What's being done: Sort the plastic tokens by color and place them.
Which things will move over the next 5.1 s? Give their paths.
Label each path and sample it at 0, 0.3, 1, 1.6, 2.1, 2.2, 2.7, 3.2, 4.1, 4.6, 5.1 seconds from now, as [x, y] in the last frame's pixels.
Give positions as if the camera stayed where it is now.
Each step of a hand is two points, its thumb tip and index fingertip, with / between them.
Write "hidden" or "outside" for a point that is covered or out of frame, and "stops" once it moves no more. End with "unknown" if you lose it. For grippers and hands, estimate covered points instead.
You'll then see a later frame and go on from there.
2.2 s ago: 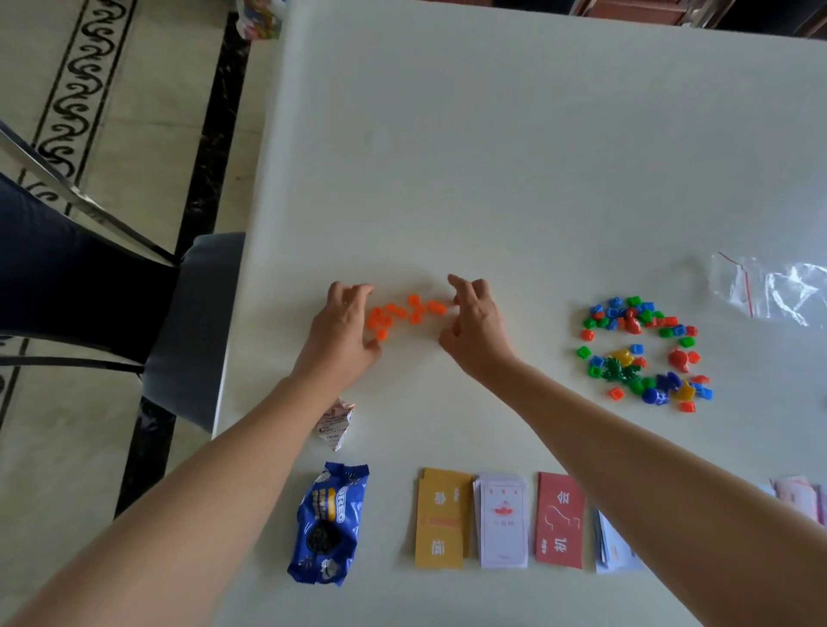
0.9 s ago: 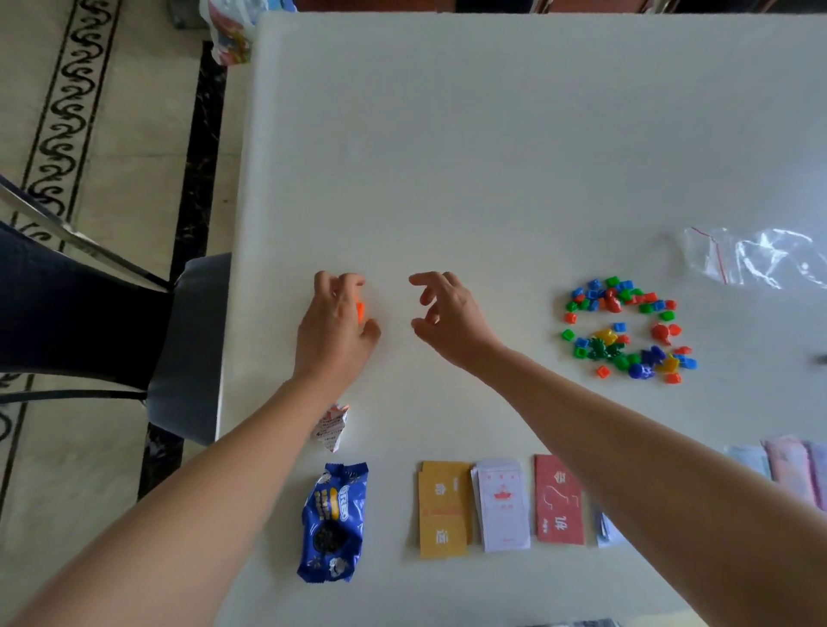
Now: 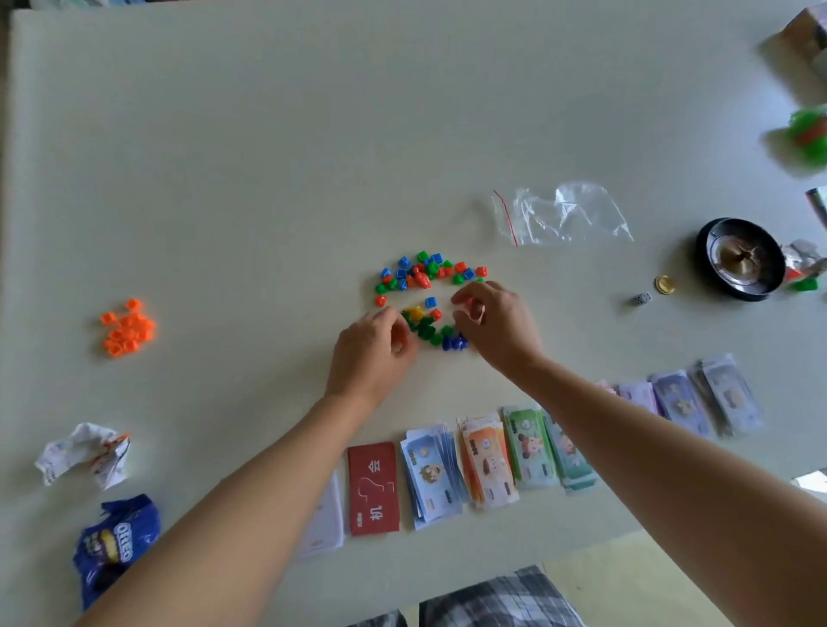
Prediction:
red plastic tokens: hidden [370, 322] [380, 288] hidden hidden hidden hidden [418, 265] [402, 259] [392, 256] [386, 250]
left hand: [406, 333]/[402, 334] [353, 305]/[377, 310] [365, 276]/[402, 267] [425, 285]/[427, 281] [492, 269]/[483, 256] [493, 271]/[479, 258] [492, 275]/[485, 266] [411, 245]/[424, 256] [445, 264]/[438, 255] [384, 243]/[398, 250] [412, 260]/[412, 254]
right hand: [459, 311]/[455, 301] [432, 308]/[432, 295] [495, 260]/[476, 263] [489, 291]/[494, 278] [521, 277]/[524, 286] [536, 280]/[531, 286] [497, 313]/[510, 308] [514, 260]/[503, 274] [459, 266]/[462, 263] [484, 241]/[481, 243] [455, 258]/[461, 265]

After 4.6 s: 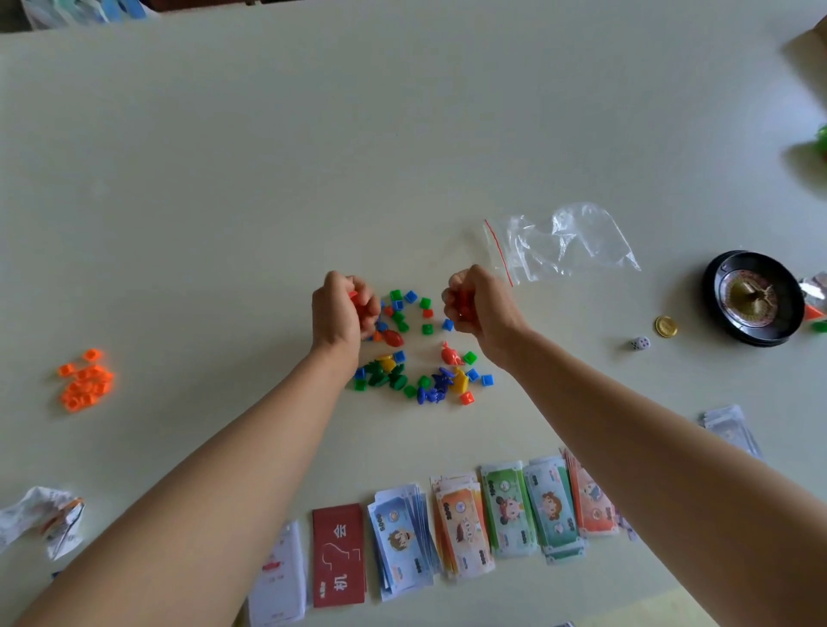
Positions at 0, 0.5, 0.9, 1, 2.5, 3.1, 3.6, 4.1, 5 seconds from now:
red plastic tokens: [359, 306] [353, 299] [349, 294] [323, 305] hidden hidden [262, 388] [180, 348] [50, 286]
single orange token: hidden hidden hidden hidden [382, 333] [383, 333] [260, 359] [115, 390] hidden
left hand: [351, 291]/[363, 301] [384, 305]/[384, 298] [341, 282]/[362, 294] [315, 295]/[336, 298] [365, 311]/[354, 334] [391, 409]/[350, 420] [263, 373]/[281, 386] [49, 377]/[41, 400] [67, 285]/[64, 281]
right hand: [462, 286]/[457, 290] [432, 301]/[440, 307] [443, 290]/[430, 306] [428, 298]/[417, 312] [393, 329]/[388, 314] [385, 328]/[380, 320] [338, 329]/[354, 340] [121, 395]/[113, 387] [134, 278]/[128, 277]

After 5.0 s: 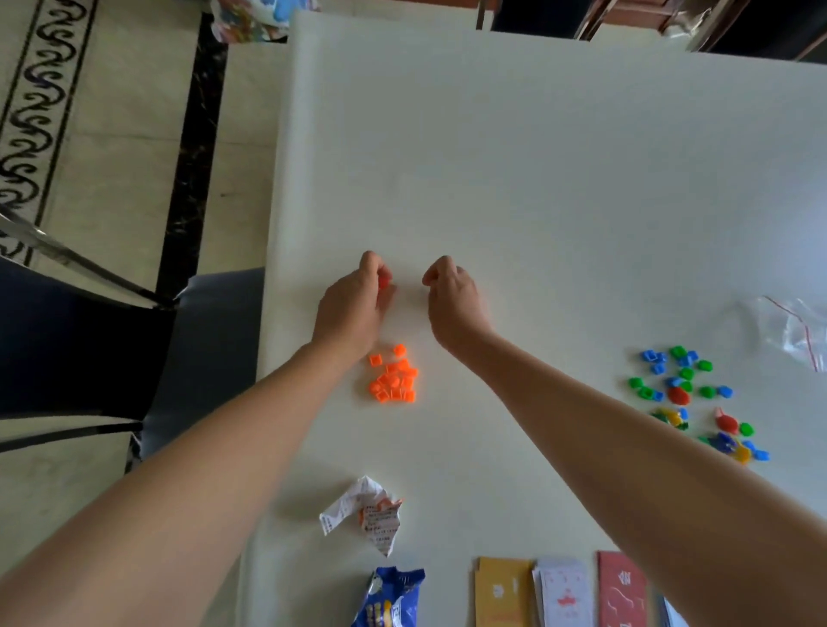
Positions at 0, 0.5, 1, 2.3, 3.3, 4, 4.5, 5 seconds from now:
red plastic tokens: [384, 278] [408, 271] [425, 279] [380, 300] stops
left hand: [392, 279]/[380, 273] [391, 275]/[390, 263] [398, 286]/[396, 262] [374, 313]/[370, 284] [388, 407]/[383, 369] [554, 402]/[563, 390] [627, 420]/[632, 411] [639, 385]/[643, 388]
right hand: [446, 285]/[429, 280] [412, 270]/[405, 264] [433, 304]/[418, 249] [400, 309]/[387, 281] [393, 403]/[392, 359] [620, 393]/[608, 373] [664, 448]/[668, 422] [710, 402]/[709, 415]

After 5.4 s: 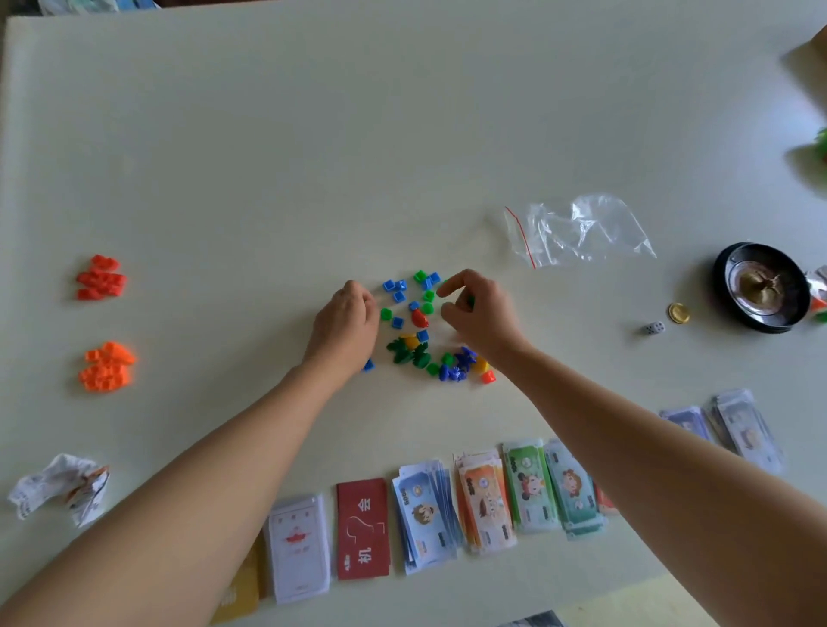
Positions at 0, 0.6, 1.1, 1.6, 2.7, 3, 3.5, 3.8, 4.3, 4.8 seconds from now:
green plastic tokens: [362, 329] [356, 314] hidden hidden [419, 276] [414, 286] [404, 304] [399, 315] [388, 317] [378, 318]
left hand: [364, 295]/[363, 300] [353, 292]/[363, 305] [383, 300]/[377, 305] [369, 293]/[390, 297] [417, 253]/[445, 273] [449, 299]/[453, 284] [438, 281]/[446, 299] [396, 300]/[411, 306] [437, 372]/[445, 350] [433, 369]/[440, 345]
right hand: [448, 308]/[441, 298] [443, 288]/[444, 291] [430, 301]/[433, 297] [424, 299]/[437, 286] [491, 260]/[476, 276] [492, 290]/[507, 319] [495, 326]/[498, 326] [514, 300]/[500, 311] [445, 358]/[438, 347] [478, 310]/[468, 331]

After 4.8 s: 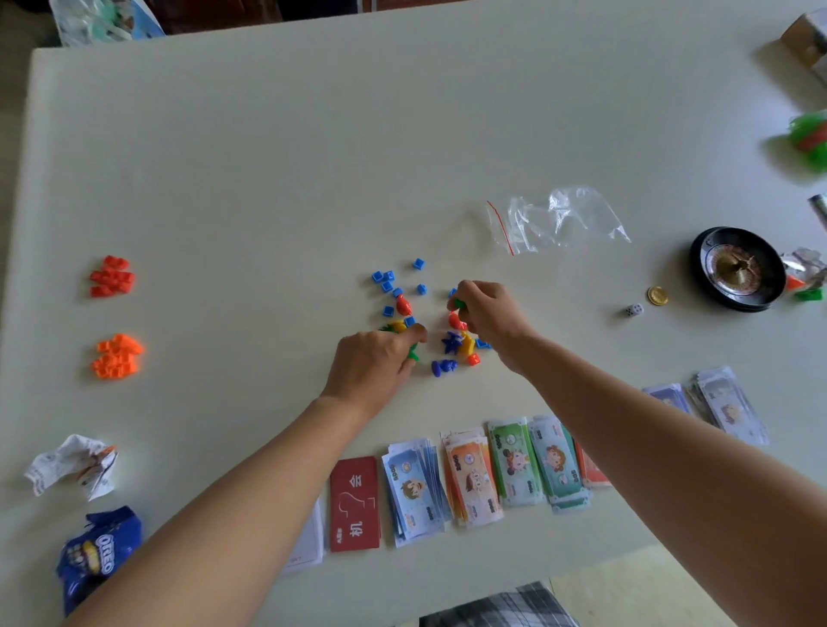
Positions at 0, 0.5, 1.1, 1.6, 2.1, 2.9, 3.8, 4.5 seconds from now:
green plastic tokens: [365, 301] [354, 303] [254, 338] [127, 235] [143, 191] [130, 204] [109, 218] [108, 220]
left hand: [419, 351]/[425, 328] [350, 298]/[350, 314] [267, 315]/[274, 321] [130, 238]/[147, 233] [116, 218]/[127, 202] [122, 238]/[98, 197] [111, 228]/[102, 209] [161, 235]/[162, 215]
right hand: [460, 293]/[450, 313] [446, 301]/[430, 315] [321, 294]/[320, 305] [183, 237]/[171, 233] [158, 199]/[139, 193] [178, 226]/[171, 167] [132, 228]/[124, 209] [213, 235]/[200, 220]

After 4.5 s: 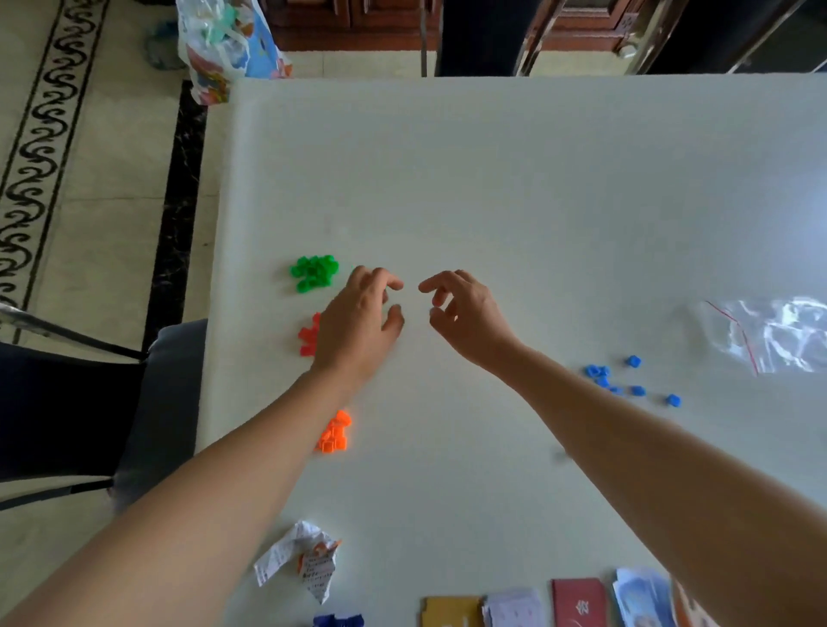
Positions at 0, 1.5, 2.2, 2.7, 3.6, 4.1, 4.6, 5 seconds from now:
blue plastic tokens: [598, 376] [617, 383] [611, 378] [595, 376] [564, 372] [601, 379] [636, 358] [662, 342]
blue plastic tokens: hidden [631, 362] [636, 365] [609, 376] [604, 369] [703, 343] [731, 393] [743, 383]
clear zip bag: [768, 335] [768, 335] [768, 335] [768, 335] [768, 335] [768, 335] [784, 333] [801, 338]
left hand: [394, 308]/[396, 286] [603, 403]/[593, 389] [610, 393]/[588, 360] [578, 363]/[569, 348] [544, 361]/[559, 359] [577, 361]/[601, 362] [633, 371]/[653, 389] [653, 342]/[643, 345]
right hand: [438, 310]/[423, 291] [635, 371]/[634, 353] [611, 388]/[613, 368] [610, 373]/[615, 363] [600, 368]/[604, 356] [694, 341]/[704, 342] [717, 360]/[723, 392] [699, 370]/[711, 397]

